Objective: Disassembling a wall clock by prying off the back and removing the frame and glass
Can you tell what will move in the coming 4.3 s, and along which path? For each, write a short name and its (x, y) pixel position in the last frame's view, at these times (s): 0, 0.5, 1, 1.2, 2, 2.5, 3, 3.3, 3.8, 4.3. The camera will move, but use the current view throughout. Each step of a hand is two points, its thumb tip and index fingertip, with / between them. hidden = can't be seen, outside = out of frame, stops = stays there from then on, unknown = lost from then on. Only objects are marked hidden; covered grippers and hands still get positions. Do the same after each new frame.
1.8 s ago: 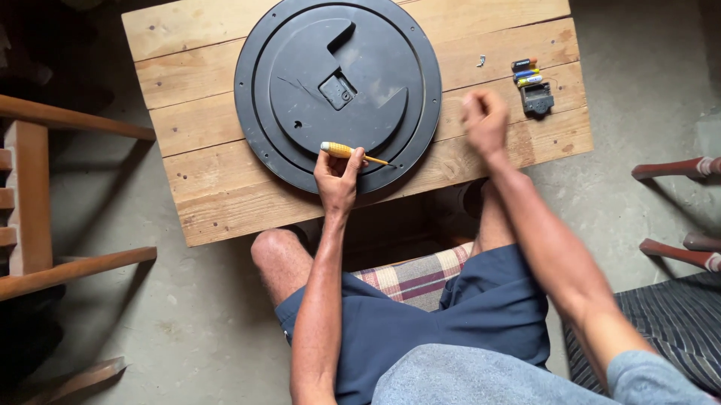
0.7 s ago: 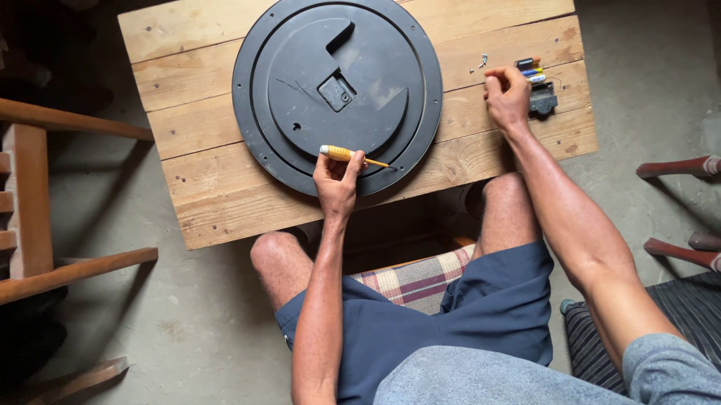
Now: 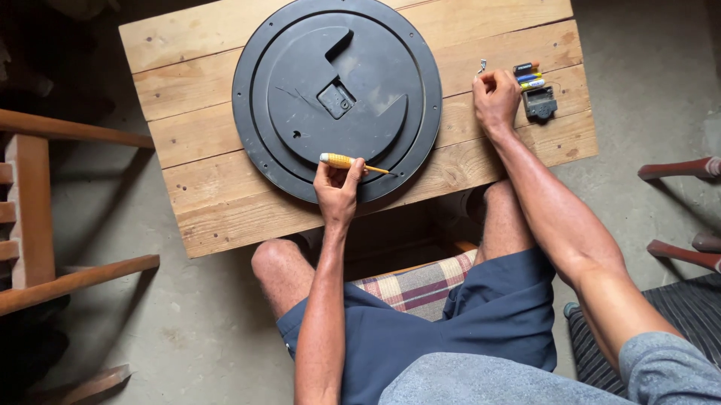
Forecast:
yellow screwdriver: (350, 164) (351, 165) (349, 162) (377, 163) (454, 105) (436, 168) (456, 171) (452, 176) (446, 186) (446, 188)
left hand: (360, 161)/(352, 163) (360, 162)/(352, 163) (363, 157)/(351, 160) (394, 162)/(382, 161) (382, 200)/(389, 177) (330, 206)/(339, 183) (374, 194)/(374, 179) (391, 186)/(390, 171) stops
right hand: (479, 77)/(479, 82) (481, 71)/(483, 77) (443, 120)/(437, 112) (391, 178)/(383, 160) (440, 100)/(441, 107) (424, 160)/(426, 165) (443, 167)/(436, 176) (428, 181)/(431, 169) (431, 192)/(430, 177) (431, 194)/(428, 182)

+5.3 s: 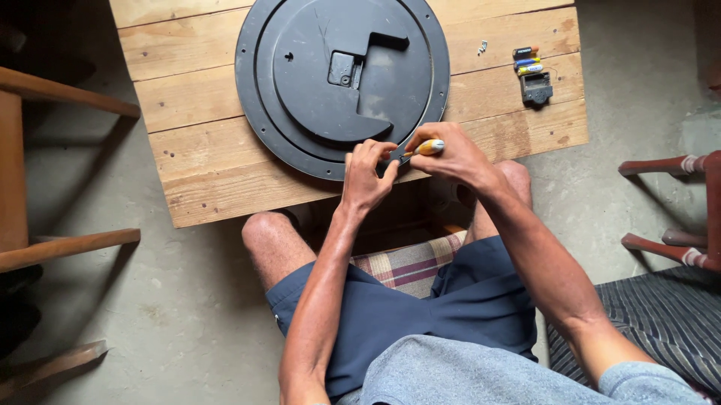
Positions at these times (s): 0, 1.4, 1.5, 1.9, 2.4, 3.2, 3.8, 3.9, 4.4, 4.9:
yellow screwdriver: (422, 150) (403, 152) (405, 152) (411, 153) (407, 140) stops
left hand: (396, 164)/(397, 150) (397, 154)/(413, 139) (404, 162)/(416, 149) (414, 157)/(415, 153) (418, 150)/(425, 129) (417, 149)/(417, 103) (413, 148)/(415, 145) stops
right hand: (412, 163)/(409, 155) (405, 158)/(407, 154) (407, 163)/(397, 160) (415, 153)/(418, 136) (423, 147)/(405, 140) (416, 143)/(413, 126) stops

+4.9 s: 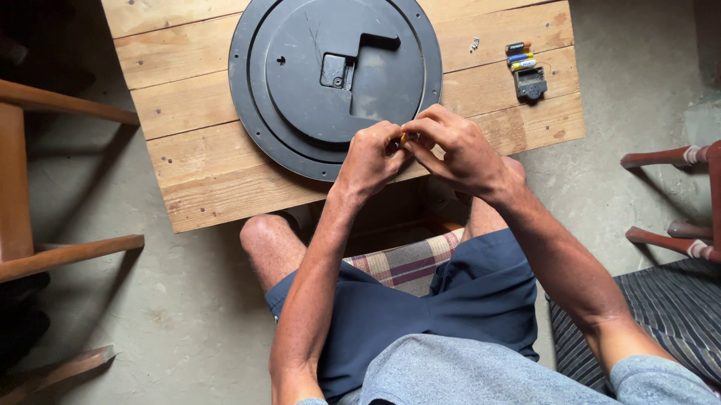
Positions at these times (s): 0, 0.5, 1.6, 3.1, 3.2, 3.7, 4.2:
yellow screwdriver: (403, 139) (403, 139) (407, 144) (403, 139) (404, 141) (403, 142) (379, 151)
left hand: (402, 151)/(404, 145) (401, 150)/(402, 144) (411, 154)/(406, 149) (412, 146)/(420, 116) (415, 154)/(420, 121) (412, 143)/(397, 139) (411, 141)/(383, 135)
right hand: (409, 141)/(403, 130) (409, 141)/(401, 128) (411, 149)/(404, 145) (407, 142)/(404, 134) (412, 144)/(403, 136) (433, 141)/(421, 129) (398, 161)/(400, 154)

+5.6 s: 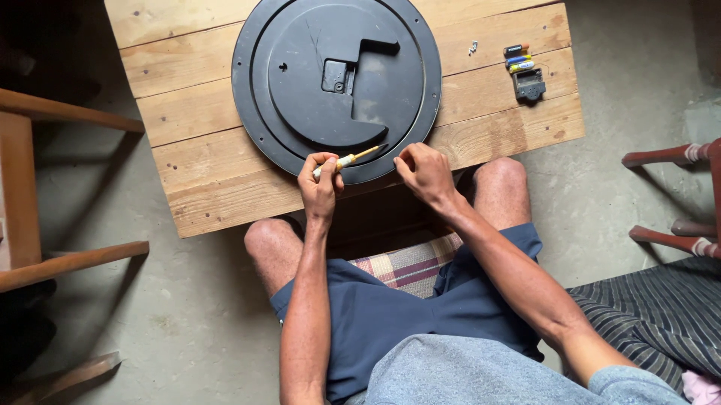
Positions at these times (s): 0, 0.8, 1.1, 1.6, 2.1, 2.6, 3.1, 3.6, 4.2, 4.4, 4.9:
yellow screwdriver: (347, 161) (352, 161) (353, 159) (352, 159) (352, 159) (376, 160) (468, 108) (453, 92) (430, 144) (442, 142) (453, 143)
left hand: (332, 159)/(337, 158) (337, 158)/(341, 162) (338, 158)/(342, 160) (338, 158)/(342, 160) (338, 158)/(342, 160) (370, 163)/(369, 158) (401, 176)/(401, 153) (385, 178)/(395, 171) (322, 177)/(328, 177) (324, 178)/(326, 175) (388, 185)/(397, 152)
right hand: (396, 161)/(402, 162) (489, 41)/(486, 45) (483, 37)/(478, 35) (483, 36)/(477, 36) (484, 37)/(476, 36) (410, 166)/(402, 135) (461, 116)/(454, 120) (443, 92)/(444, 96) (413, 143)/(418, 144) (430, 139)/(430, 145) (437, 145)/(445, 134)

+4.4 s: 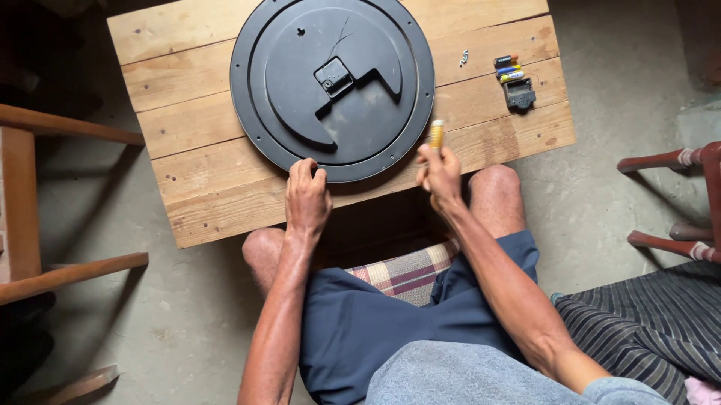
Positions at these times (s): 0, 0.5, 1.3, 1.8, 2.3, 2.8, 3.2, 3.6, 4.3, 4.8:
yellow screwdriver: (435, 149) (445, 149) (430, 158) (412, 146) (407, 144) (404, 140) stops
left hand: (319, 186)/(321, 182) (382, 191)/(391, 158) (380, 190)/(387, 166) (386, 163)/(391, 134) (398, 154)/(403, 119) (401, 153)/(410, 133) (404, 150)/(401, 106) (402, 142)/(402, 103) (403, 148)/(408, 138) (402, 151)/(406, 141)
right hand: (423, 145)/(423, 151) (429, 151)/(437, 140) (417, 160)/(418, 148) (410, 156)/(402, 151) (407, 158)/(394, 150) (405, 139)/(412, 134) (411, 146)/(401, 145) (400, 136)/(407, 130) stops

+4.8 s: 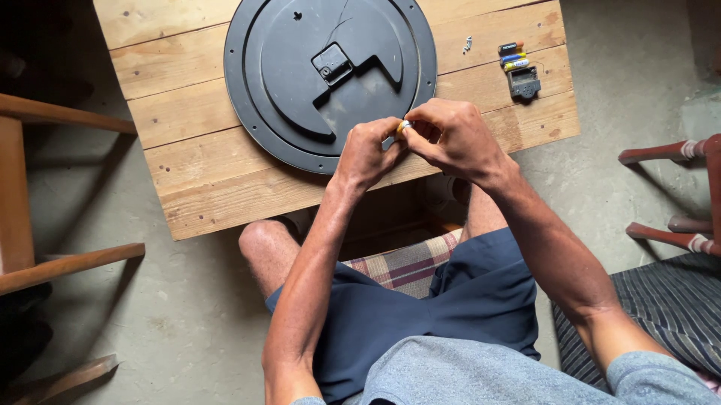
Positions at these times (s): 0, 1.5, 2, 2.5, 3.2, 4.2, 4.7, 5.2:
left hand: (402, 144)/(406, 133) (403, 139)/(398, 133) (406, 143)/(411, 108) (408, 143)/(412, 135) (406, 142)/(406, 137) stops

